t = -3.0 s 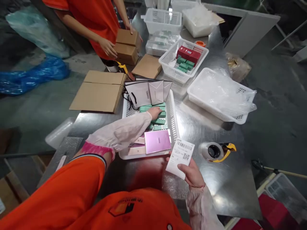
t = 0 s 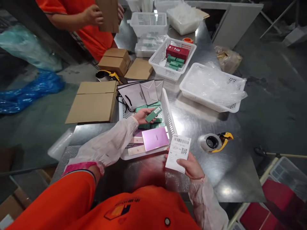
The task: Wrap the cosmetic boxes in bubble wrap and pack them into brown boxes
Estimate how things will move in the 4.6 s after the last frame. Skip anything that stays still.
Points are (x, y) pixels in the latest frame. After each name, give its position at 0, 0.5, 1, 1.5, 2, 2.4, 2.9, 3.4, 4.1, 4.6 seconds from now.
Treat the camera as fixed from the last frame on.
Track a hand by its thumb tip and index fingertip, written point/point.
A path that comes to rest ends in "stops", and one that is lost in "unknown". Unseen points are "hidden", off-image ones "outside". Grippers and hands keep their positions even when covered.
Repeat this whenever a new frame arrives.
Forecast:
white shipping label: (178, 153) (178, 153) (179, 154) (179, 155) (179, 155) (179, 155) (179, 156) (179, 158) (178, 156) (177, 166)
left hand: (151, 113)/(158, 109) (151, 113)/(159, 110) (151, 113)/(158, 110) (151, 113)/(158, 110) (151, 113)/(158, 110) (150, 113)/(158, 109) (151, 111)/(152, 108) (142, 115)/(144, 112) (145, 121)/(143, 112) (122, 140)/(122, 133)
right hand: (176, 161)/(173, 147) (176, 161)/(174, 147) (177, 162)/(173, 148) (177, 163)/(174, 148) (177, 163)/(174, 148) (177, 163)/(174, 148) (176, 165)/(174, 149) (175, 165)/(173, 149) (175, 164)/(173, 149) (175, 176)/(171, 159)

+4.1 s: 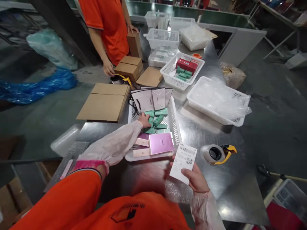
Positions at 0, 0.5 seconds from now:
white shipping label: (183, 164) (182, 173)
left hand: (151, 126)/(150, 117) (129, 142)/(129, 135)
right hand: (180, 171)/(179, 156) (180, 183)/(177, 166)

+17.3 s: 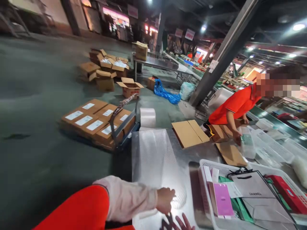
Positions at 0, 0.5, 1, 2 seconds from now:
flat purple cosmetic box: (223, 199) (223, 199) (223, 199) outside
long bubble wrap strip: (156, 169) (156, 192) (154, 183) (154, 183)

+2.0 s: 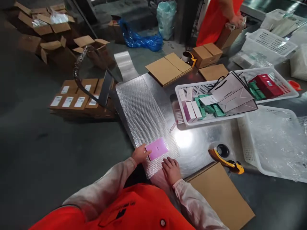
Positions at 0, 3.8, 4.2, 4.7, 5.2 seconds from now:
left hand: (153, 150)/(150, 146) (158, 143)/(159, 138) (157, 154)/(157, 140) (159, 152)/(157, 139) (160, 152)/(156, 140)
right hand: (162, 167)/(160, 162) (165, 164)/(163, 163) stops

